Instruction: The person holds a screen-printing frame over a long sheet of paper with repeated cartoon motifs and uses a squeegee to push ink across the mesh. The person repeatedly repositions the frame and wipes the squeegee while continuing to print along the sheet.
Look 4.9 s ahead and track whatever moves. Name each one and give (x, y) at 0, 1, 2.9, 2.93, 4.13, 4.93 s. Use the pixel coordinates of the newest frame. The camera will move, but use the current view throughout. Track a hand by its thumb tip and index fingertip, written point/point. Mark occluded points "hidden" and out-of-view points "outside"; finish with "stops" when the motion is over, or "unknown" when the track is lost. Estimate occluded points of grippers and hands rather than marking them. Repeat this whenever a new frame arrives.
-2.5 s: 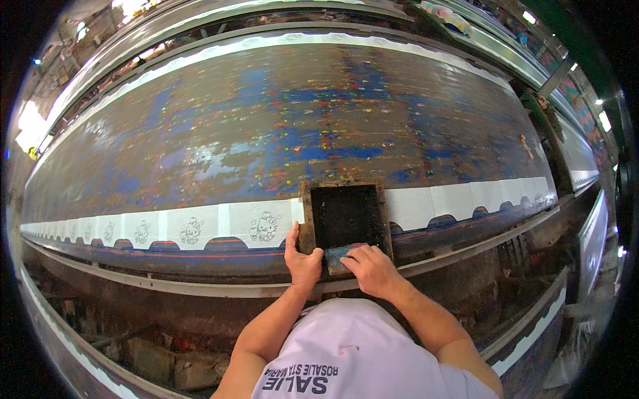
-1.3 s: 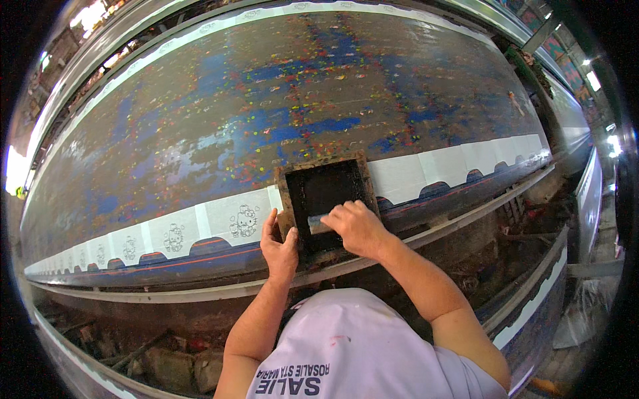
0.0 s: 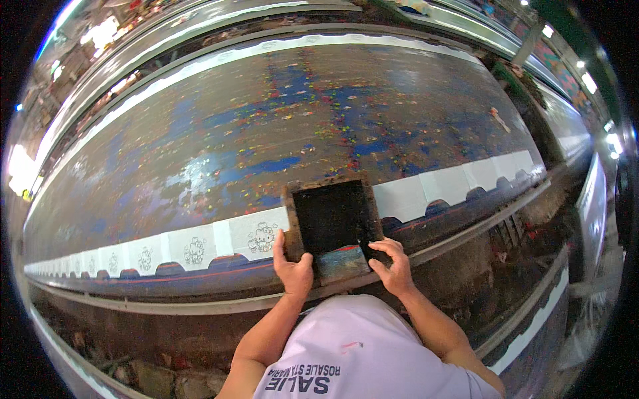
wooden screen-printing frame: (332, 227) (345, 225) (352, 224) (357, 223) (405, 208) (408, 209)
blue squeegee: (340, 262) (349, 257) (374, 255) (378, 253) (423, 234) (412, 178)
left hand: (305, 254)/(282, 231) (315, 241)/(297, 225) (323, 253)/(296, 228) (327, 252)/(301, 226) (382, 230)/(361, 208) (383, 225)/(364, 209)
right hand: (369, 262)/(372, 246) (361, 264)/(348, 257) (392, 258)/(391, 242) (395, 257)/(396, 241) (421, 254)/(418, 239) (414, 183)/(401, 177)

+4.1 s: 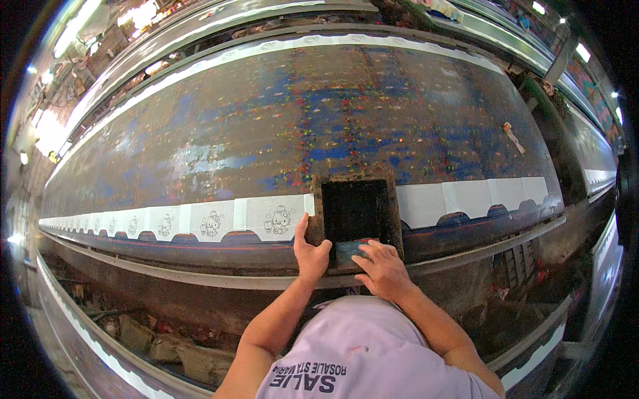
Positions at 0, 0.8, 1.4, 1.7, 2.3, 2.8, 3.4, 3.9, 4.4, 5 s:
wooden screen-printing frame: (356, 221) (359, 223) (357, 221) (357, 221) (388, 217) (423, 214) stops
blue squeegee: (354, 253) (355, 190) (352, 247) (353, 248) (402, 248) (438, 242) (429, 242) (421, 185) (425, 231) (426, 245)
left hand: (326, 240)/(307, 213) (327, 235)/(312, 215) (326, 236)/(311, 215) (329, 240)/(309, 216) (358, 239)/(339, 212) (398, 236)/(380, 210) (395, 235)/(377, 211) (390, 228)/(378, 211) (390, 229)/(378, 210) (391, 234)/(372, 209)
right hand: (362, 275)/(358, 258) (368, 196)/(356, 188) (365, 260)/(353, 249) (353, 282)/(344, 266) outside/(397, 397) (438, 266)/(435, 256) (435, 244)/(426, 240) (430, 189)/(420, 182) (433, 239)/(423, 231) (445, 246)/(450, 230)

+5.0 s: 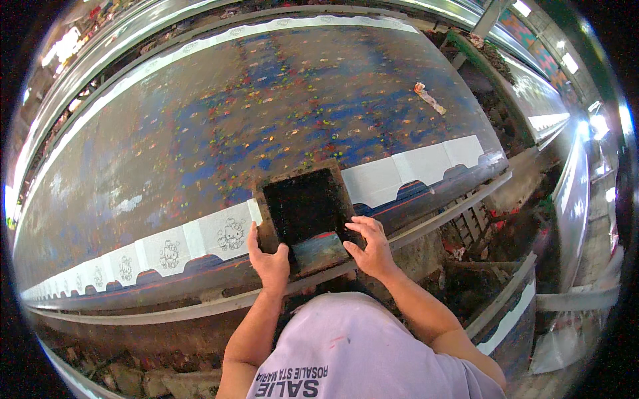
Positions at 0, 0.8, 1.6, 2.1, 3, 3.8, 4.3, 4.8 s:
wooden screen-printing frame: (305, 216) (376, 192) (374, 194) (379, 195) (377, 190) (396, 182) (428, 173) (424, 174)
blue squeegee: (318, 251) (388, 224) (390, 222) (371, 170) (388, 217) (409, 213) (440, 199) (440, 197)
left hand: (280, 244)/(253, 222) (351, 219)/(327, 199) (353, 220)/(329, 200) (349, 212)/(330, 194) (349, 213)/(328, 196) (375, 212)/(353, 189) (410, 198)/(392, 179) (408, 193)/(386, 178)
right hand: (343, 247)/(345, 229) (411, 222)/(410, 208) (398, 231)/(385, 223) (383, 171)/(371, 167) (396, 224)/(384, 216) (429, 209)/(428, 198) (455, 197)/(453, 186) (446, 210)/(438, 201)

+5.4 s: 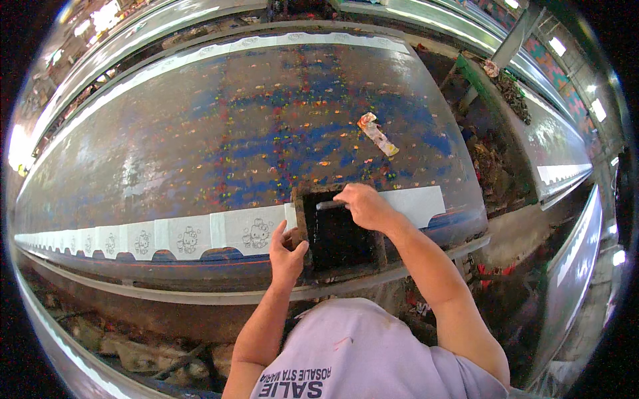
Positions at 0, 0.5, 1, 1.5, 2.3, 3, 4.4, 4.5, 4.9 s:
wooden screen-printing frame: (339, 231) (336, 229) (338, 229) (346, 226) (409, 217) (411, 217) (402, 219) stops
blue squeegee: (335, 204) (335, 241) (338, 262) (348, 262) (412, 248) (417, 244) (414, 234) (414, 240) (415, 245)
left hand: (305, 244)/(285, 222) (304, 246)/(285, 223) (306, 245)/(284, 225) (315, 251)/(292, 223) (385, 240)/(367, 216) (389, 239)/(369, 215) (376, 235)/(356, 215) stops
right hand: (348, 206)/(339, 200) (346, 247)/(338, 239) (345, 280)/(338, 267) (378, 260)/(381, 247) (436, 246)/(438, 234) (424, 253)/(415, 245) (417, 243)/(413, 235) (417, 247)/(413, 239) (418, 262)/(415, 249)

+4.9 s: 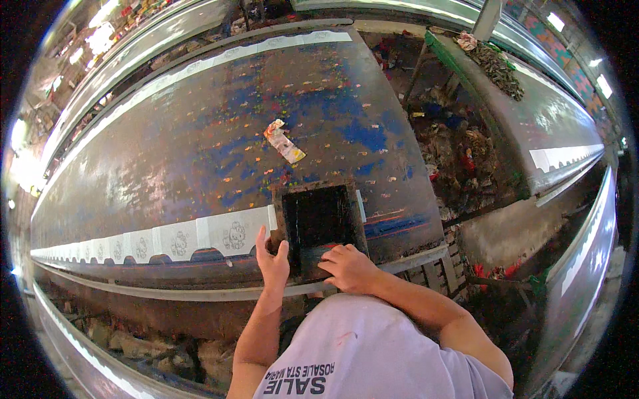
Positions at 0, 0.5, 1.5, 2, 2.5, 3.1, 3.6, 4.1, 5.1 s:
wooden screen-printing frame: (318, 229) (320, 226) (268, 196) (356, 187) (463, 187) (541, 205) (543, 171) (538, 148) (546, 156)
blue squeegee: (323, 259) (324, 260) (278, 231) (356, 231) (451, 222) (533, 228) (540, 191) (539, 168) (550, 175)
left hand: (287, 243)/(263, 225) (290, 245)/(264, 226) (244, 233)/(214, 219) (320, 212)/(294, 188) (432, 195)/(428, 161) (524, 204)/(523, 178) (527, 170)/(523, 147) (528, 153)/(522, 132) (545, 164)/(540, 148)
right hand: (327, 279)/(323, 264) (367, 264)/(367, 255) (429, 268)/(432, 267) (439, 257)/(443, 253) (498, 236)/(505, 220) (546, 236)/(549, 227) (554, 198)/(553, 189) (551, 167)/(547, 160) (555, 169)/(549, 162)

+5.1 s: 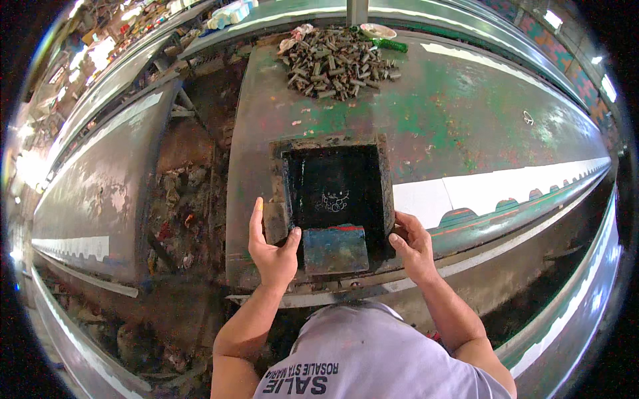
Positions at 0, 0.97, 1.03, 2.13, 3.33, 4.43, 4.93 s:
wooden screen-printing frame: (332, 204) (329, 230) (330, 230) (330, 229) (329, 228) (424, 212) (418, 213)
blue squeegee: (335, 249) (332, 270) (333, 270) (333, 233) (330, 266) (428, 249) (429, 240)
left hand: (298, 228)/(260, 196) (299, 253)/(266, 223) (299, 251)/(267, 221) (295, 243)/(274, 218) (296, 251)/(272, 218) (391, 240)/(365, 209) (389, 237)/(364, 206)
right hand: (389, 233)/(391, 212) (383, 256)/(385, 236) (384, 255)/(386, 235) (353, 235)/(340, 225) (354, 280)/(349, 260) (461, 250)/(463, 238) (438, 261)/(427, 245)

